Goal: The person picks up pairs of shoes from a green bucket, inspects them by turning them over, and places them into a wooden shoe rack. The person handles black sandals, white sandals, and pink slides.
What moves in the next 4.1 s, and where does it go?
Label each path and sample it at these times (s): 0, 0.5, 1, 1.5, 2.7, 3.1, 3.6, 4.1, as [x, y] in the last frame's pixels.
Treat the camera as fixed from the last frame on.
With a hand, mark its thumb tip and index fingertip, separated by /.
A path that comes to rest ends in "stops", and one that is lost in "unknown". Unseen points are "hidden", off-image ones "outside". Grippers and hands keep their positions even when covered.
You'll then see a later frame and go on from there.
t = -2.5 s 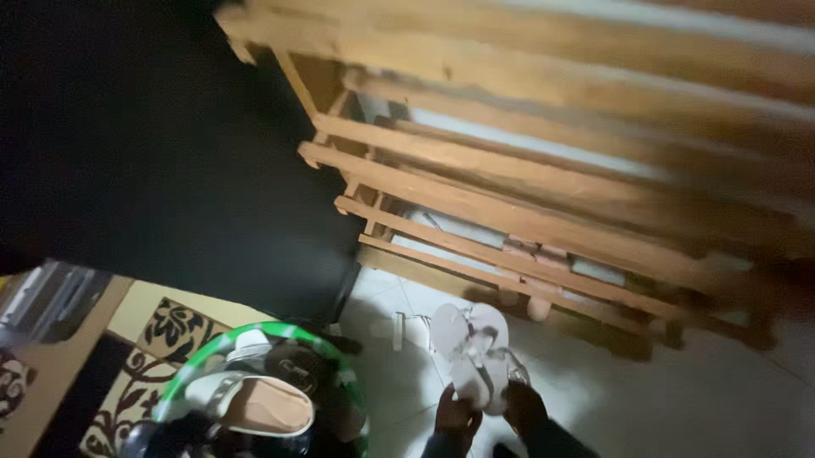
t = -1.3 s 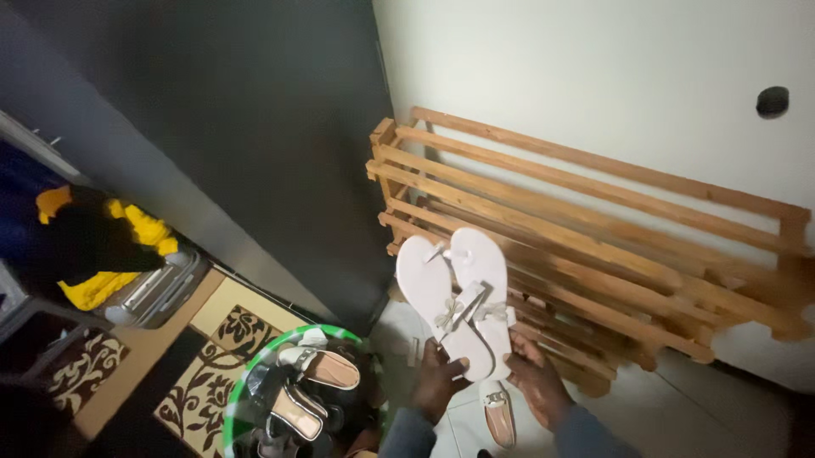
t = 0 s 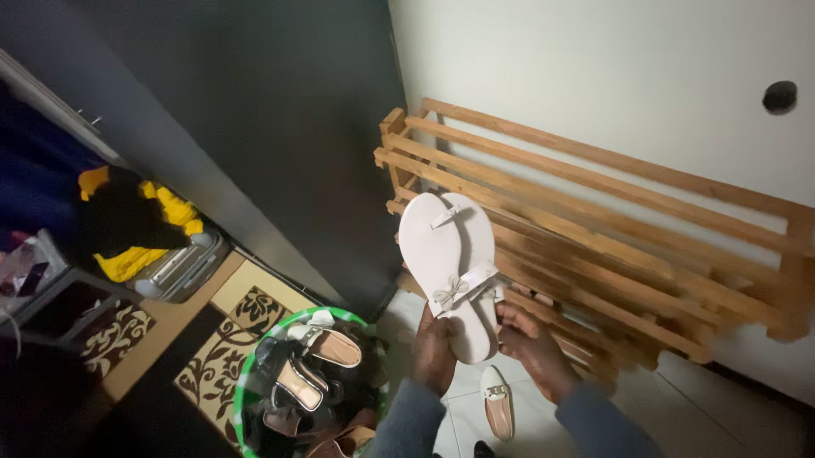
white toe-loop sandal with bow (left foot): [446, 274] [450, 282] [422, 283] [390, 312] [427, 300] [430, 305] [407, 305] [411, 297]
white toe-loop sandal with bow (right foot): [476, 261] [488, 262] [466, 265] [435, 294] [466, 288] [485, 306] [490, 283] [455, 304]
left hand: [450, 327]/[451, 292] [448, 337]/[453, 301] [427, 324]/[427, 301] [389, 345]/[393, 324] [427, 338]/[433, 323] [432, 342]/[431, 312] [414, 340]/[418, 313] [451, 372]/[427, 315]
right hand: [494, 327]/[486, 313] [491, 313]/[495, 279] [454, 305]/[460, 290] [418, 350]/[429, 299] [452, 316]/[447, 317] [488, 310]/[486, 296] [496, 323]/[503, 299] [458, 357]/[460, 330]

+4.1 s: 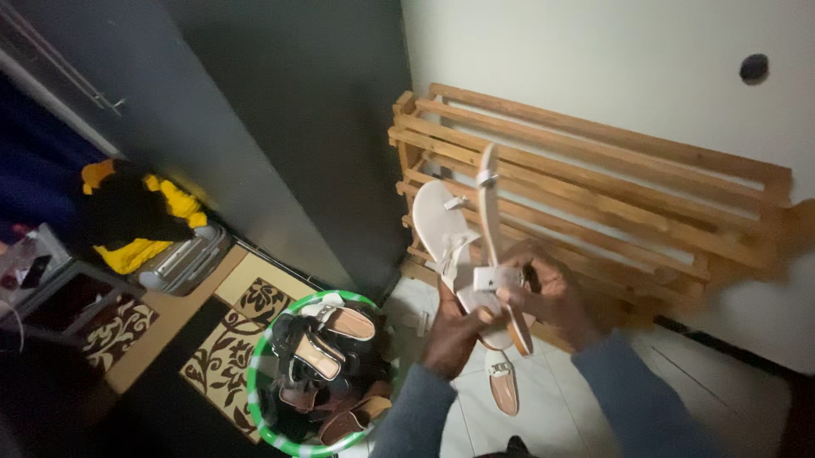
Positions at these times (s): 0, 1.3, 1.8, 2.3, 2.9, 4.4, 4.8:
white toe-loop sandal with bow (left foot): [451, 248] [500, 180] [473, 229] [458, 235] [457, 223] [474, 245] [482, 246]
white toe-loop sandal with bow (right foot): [498, 248] [479, 280] [507, 258] [496, 241] [500, 234] [552, 234] [573, 195]
left hand: [495, 311]/[464, 266] [498, 317]/[497, 296] [506, 305]/[486, 267] [473, 268]/[494, 259] [473, 261]/[493, 250] [473, 295]/[479, 268] [479, 295]/[479, 266]
right hand: [503, 294]/[502, 273] [480, 248]/[484, 238] [523, 206]/[534, 189] [534, 230]/[513, 235] [569, 207]/[539, 221] [542, 214]/[541, 184] [541, 227]/[546, 216]

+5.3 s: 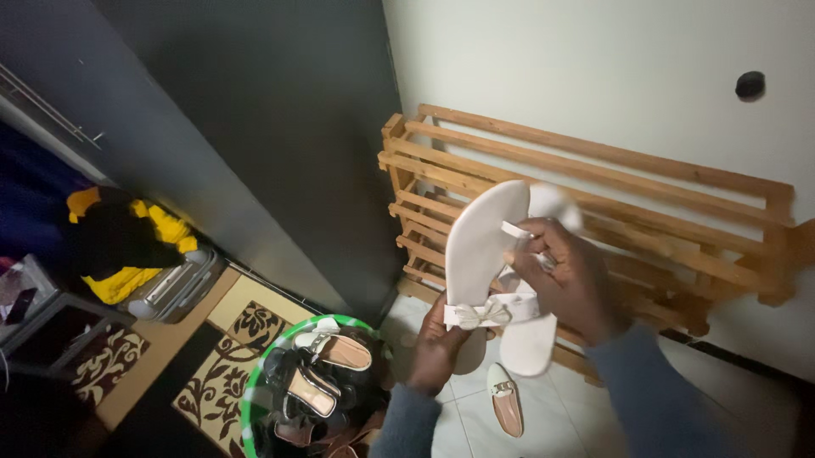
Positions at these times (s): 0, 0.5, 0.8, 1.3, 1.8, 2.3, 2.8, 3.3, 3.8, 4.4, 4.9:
white toe-loop sandal with bow (left foot): [475, 270] [488, 269] [490, 269] [482, 270] [486, 264] [499, 256] [468, 256] [473, 269] [477, 267] [483, 267] [496, 272]
white toe-loop sandal with bow (right foot): [535, 299] [548, 292] [548, 295] [540, 307] [536, 316] [527, 316] [531, 314] [529, 323] [528, 329] [524, 344] [531, 353]
left hand: [474, 320]/[473, 288] [481, 316]/[477, 279] [481, 313]/[478, 282] [479, 308]/[478, 279] [480, 303]/[483, 279] [498, 308]/[490, 274] [445, 283]/[476, 280] [437, 281]/[488, 282] [473, 291]/[493, 279] [476, 296]/[481, 267] [485, 293]/[503, 276]
right hand: [512, 257]/[518, 239] [528, 242]/[534, 241] [532, 247]/[535, 245] [516, 295]/[498, 280] [513, 294]/[508, 281] [532, 296]/[527, 284] [531, 289]/[519, 265] [515, 285]/[505, 273] [522, 274]/[510, 272] [514, 282]/[502, 281] [530, 288]/[515, 290]

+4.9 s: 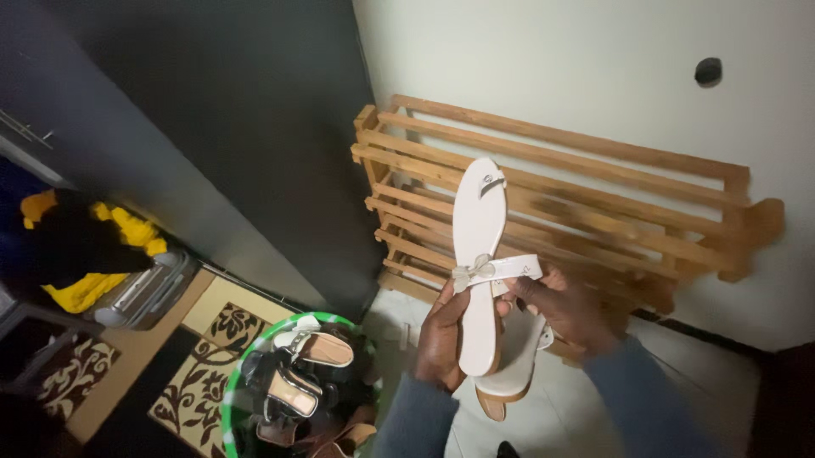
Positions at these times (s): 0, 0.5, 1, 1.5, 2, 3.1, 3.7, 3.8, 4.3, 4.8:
white toe-loop sandal with bow (left foot): [479, 265] [471, 248] [474, 278] [504, 295] [481, 278] [460, 273] [446, 253] [439, 251] [476, 271] [492, 277]
white toe-loop sandal with bow (right foot): [516, 343] [526, 307] [543, 338] [601, 316] [545, 300] [536, 261] [525, 278] [520, 278] [554, 253] [574, 249]
left hand: [468, 287]/[486, 268] [456, 278]/[443, 247] [472, 303]/[494, 279] [508, 320]/[538, 304] [504, 319]/[533, 317] [480, 309]/[500, 285] [478, 289]/[480, 271] [452, 282]/[468, 273] [481, 282]/[518, 263] [489, 292]/[538, 281]
right hand: [512, 280]/[498, 282] [502, 265]/[499, 254] [544, 289]/[535, 281] [710, 290]/[661, 296] [566, 337]/[550, 298] [571, 304]/[550, 260] [549, 306]/[540, 279] [555, 309]/[545, 279] [596, 292]/[576, 255] [610, 284]/[587, 246]

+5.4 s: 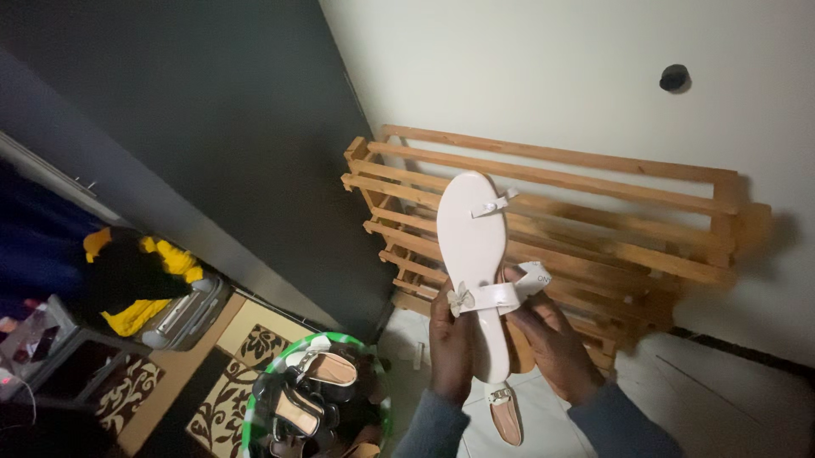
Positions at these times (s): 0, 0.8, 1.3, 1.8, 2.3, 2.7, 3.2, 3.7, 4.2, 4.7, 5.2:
white toe-loop sandal with bow (left foot): [476, 274] [456, 278] [440, 288] [439, 272] [448, 308] [423, 298] [413, 283] [411, 299] [393, 302] [363, 334] [350, 379]
white toe-loop sandal with bow (right foot): [517, 324] [524, 248] [465, 257] [486, 249] [464, 275] [456, 285] [442, 273] [430, 289] [409, 293] [378, 324] [358, 372]
left hand: [469, 308]/[464, 278] [457, 311]/[445, 283] [470, 314]/[449, 270] [459, 326]/[422, 272] [462, 328]/[451, 281] [465, 326]/[443, 291] [440, 309]/[432, 292] [432, 323]/[428, 304] [409, 326]/[409, 312] [385, 359]/[378, 344] [379, 402]/[365, 388]
right hand: [514, 307]/[504, 276] [538, 303]/[536, 264] [480, 331]/[496, 291] [531, 291]/[519, 280] [507, 304]/[497, 293] [493, 312]/[486, 304] [459, 309]/[460, 288] [440, 320]/[444, 303] [420, 323]/[425, 305] [397, 349]/[396, 336] [396, 384]/[404, 375]

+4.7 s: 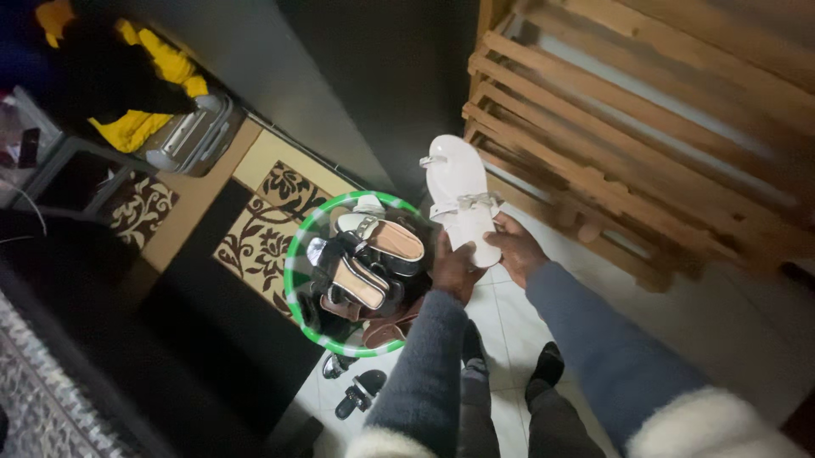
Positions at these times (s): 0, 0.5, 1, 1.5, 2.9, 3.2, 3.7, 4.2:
white toe-loop sandal with bow (left foot): [442, 210] [406, 253] [360, 255] [370, 256] [368, 262] [360, 265] [361, 268] [345, 260]
white toe-loop sandal with bow (right foot): [462, 201] [416, 247] [367, 249] [380, 251] [374, 255] [370, 262] [366, 268] [349, 256]
black sandal with tan insole: [353, 280] [353, 280] [353, 280] [353, 280] [333, 281] [324, 284] [324, 281] [327, 291]
left hand: [472, 246]/[457, 225] [442, 284]/[424, 266] [393, 277]/[380, 263] [427, 298]/[411, 282] [376, 282]/[336, 306] [361, 302]/[324, 313] [352, 281]/[315, 301] [378, 253]/[364, 246]
right hand: [486, 237]/[480, 218] [460, 267]/[462, 256] [481, 278]/[477, 274] [440, 254]/[439, 248] [408, 276]/[408, 261] [397, 292]/[399, 278] [392, 301]/[396, 282] [418, 268]/[413, 262]

